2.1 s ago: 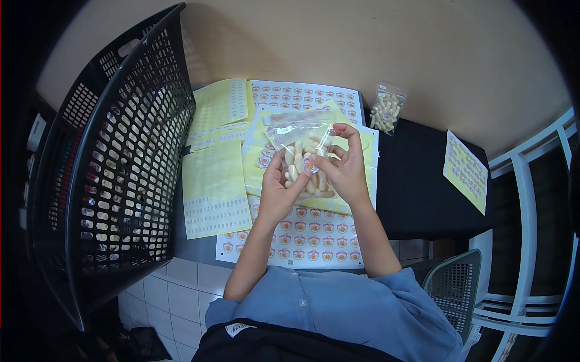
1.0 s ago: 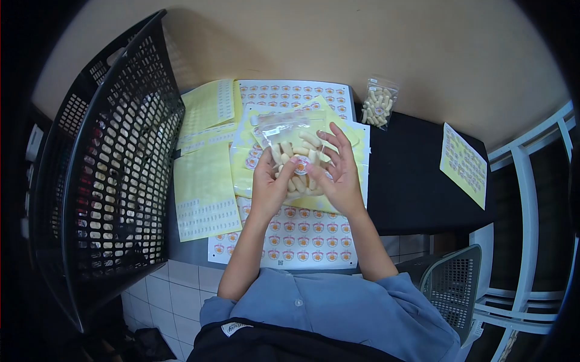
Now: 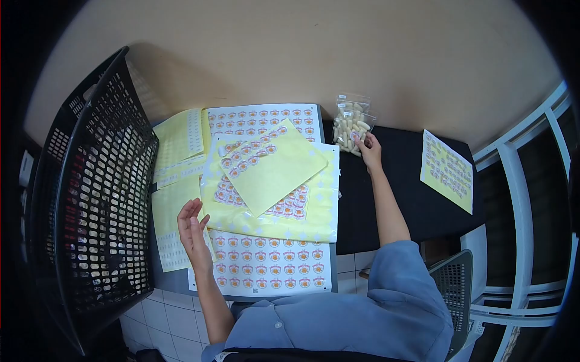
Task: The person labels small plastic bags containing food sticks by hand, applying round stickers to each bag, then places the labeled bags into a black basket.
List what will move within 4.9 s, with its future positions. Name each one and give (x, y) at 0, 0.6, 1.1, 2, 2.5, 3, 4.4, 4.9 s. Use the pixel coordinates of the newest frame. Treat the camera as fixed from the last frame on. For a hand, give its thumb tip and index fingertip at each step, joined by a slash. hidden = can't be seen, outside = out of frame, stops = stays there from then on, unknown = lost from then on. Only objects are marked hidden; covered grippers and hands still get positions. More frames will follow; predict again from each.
clear bag of food sticks: hidden hidden (53, 232) (84, 188) (78, 223) hidden (222, 218) (213, 223)
left hand: (193, 217)/(191, 201) (185, 240)/(183, 224) (153, 323)/(154, 312) (134, 337)/(133, 331) (132, 326)/(130, 319) (166, 336)/(165, 318) (216, 244)/(198, 208) (218, 254)/(199, 218)
right hand: (355, 139)/(360, 132) (363, 144)/(375, 135) (57, 132)/(48, 116) (101, 204)/(101, 202) (71, 208)/(72, 206) unknown

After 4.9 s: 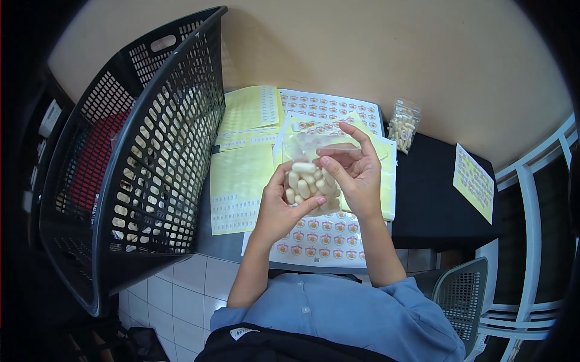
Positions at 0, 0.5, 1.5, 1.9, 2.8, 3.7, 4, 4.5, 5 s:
clear bag of food sticks: (311, 176) (309, 182) (317, 190) (314, 195) (312, 184) (308, 176) (308, 176) (312, 173) (313, 177)
left hand: (323, 198)/(306, 165) (303, 169)/(287, 148) (319, 175)/(302, 149) (315, 179)/(294, 155) (311, 165)/(288, 145) (301, 159)/(272, 131) (302, 159)/(272, 131) unknown
right hand: (323, 160)/(340, 126) (322, 165)/(324, 151) (328, 178)/(330, 168) (324, 182)/(327, 171) (319, 167)/(323, 160) (324, 159)/(328, 150) (321, 156)/(327, 149) (339, 148)/(341, 144) (333, 153)/(333, 147)

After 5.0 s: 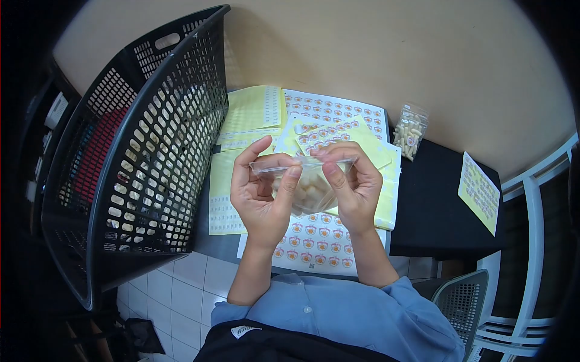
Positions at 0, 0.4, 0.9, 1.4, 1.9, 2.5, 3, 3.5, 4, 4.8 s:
clear bag of food sticks: (306, 186) (302, 190) (292, 202) (242, 217) (219, 282) (224, 275) (230, 302) (244, 294) (250, 288) (246, 284)
yellow sheet of small white labels: (226, 190) (226, 190) (226, 190) (226, 190) (226, 190) (216, 198) (218, 219) (226, 235) (234, 230) (241, 225)
left hand: (297, 170)/(266, 140) (274, 172)/(246, 142) (273, 186)/(229, 142) (222, 212)/(189, 182) (186, 266)/(191, 249) (193, 256)/(196, 242) (213, 261)/(217, 263) (230, 264)/(228, 255) (233, 264)/(236, 255) (227, 256)/(237, 252)
right hand: (325, 164)/(326, 158) (333, 164)/(328, 163) (314, 177)/(316, 173) (265, 203)/(266, 202) (232, 205)/(229, 183) (233, 206)/(232, 188) (232, 233)/(226, 211) (233, 237)/(226, 226) (234, 238)/(232, 229) (235, 229)/(236, 223)

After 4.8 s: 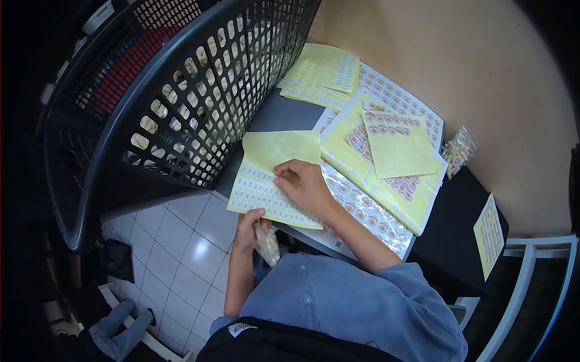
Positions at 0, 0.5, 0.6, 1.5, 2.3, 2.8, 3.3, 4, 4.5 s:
clear bag of food sticks: (267, 243) (242, 259) (240, 259) (390, 192) (401, 189) (405, 187) (410, 181) (381, 174) (365, 161)
yellow sheet of small white labels: (278, 178) (280, 158) stops
small white label: (276, 174) (281, 147) (283, 140) hidden (397, 171) (399, 167) (401, 162) (366, 151) (349, 134)
left hand: (258, 208)/(268, 206) (223, 217)/(218, 201) (219, 221)/(213, 202) (380, 170)/(384, 147) (391, 172)/(404, 166) (393, 171)/(405, 165) (396, 166)/(407, 161) (372, 152)/(379, 156) (342, 131)/(355, 135)
right hand: (279, 181)/(281, 175) (283, 160)/(289, 146) (283, 162)/(292, 142) (416, 177)/(459, 156) (406, 176)/(404, 178) (408, 172)/(408, 175) (408, 166)/(410, 172) (409, 172)/(420, 170) (424, 142)/(426, 137)

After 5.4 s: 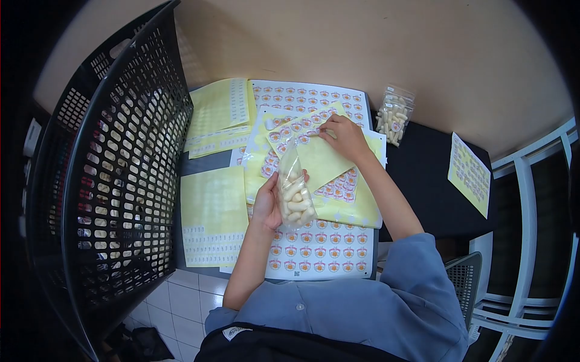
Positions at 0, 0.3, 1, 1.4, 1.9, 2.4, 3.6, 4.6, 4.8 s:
clear bag of food sticks: (294, 187) (293, 187) (300, 192) (304, 195) (299, 197) (301, 203) (313, 208) (345, 206) (351, 206)
round orange logo sticker: (323, 129) (323, 129) (331, 118) (355, 127) (325, 197) (320, 222) (318, 221) (349, 223) (355, 221)
right hand: (323, 134)/(324, 128) (325, 131)/(326, 130) (336, 120)/(335, 119) (359, 131)/(353, 130) (336, 198)/(323, 195) (327, 231)/(328, 231) (331, 239)/(328, 237) (354, 211)/(391, 175) (367, 215)/(395, 177)

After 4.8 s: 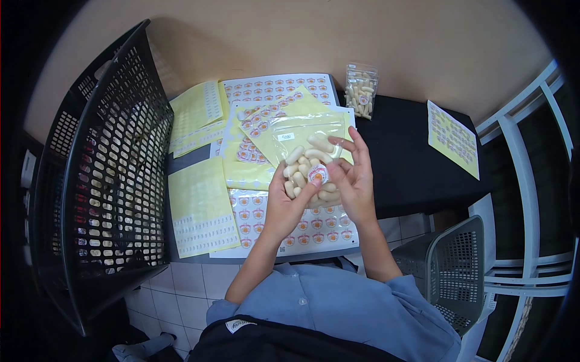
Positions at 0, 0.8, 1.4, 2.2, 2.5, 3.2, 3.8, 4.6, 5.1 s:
clear bag of food sticks: (311, 162) (405, 110) (372, 100) (303, 89) stops
clear bag of food sticks: hidden hidden hidden hidden hidden hidden (66, 228) (219, 157) (246, 186)
small white label: (286, 137) (392, 94) hidden hidden hidden hidden hidden hidden hidden
round orange logo sticker: (318, 176) (393, 122) (367, 112) hidden hidden hidden hidden hidden hidden
left hand: (320, 182)/(302, 152) (305, 170)/(296, 147) (234, 197)/(229, 182) (182, 252)/(180, 243) (165, 291)/(157, 284) (158, 323)/(150, 322) (174, 312)/(170, 305) (204, 188)/(196, 162) (238, 167)/(223, 153)
right hand: (327, 167)/(351, 130) (388, 130)/(393, 124) (365, 119)/(373, 115) (329, 92)/(331, 94) (146, 56)/(144, 55) (97, 258)/(94, 236) (54, 209)/(55, 209) (225, 113)/(224, 112) (253, 155)/(249, 148)

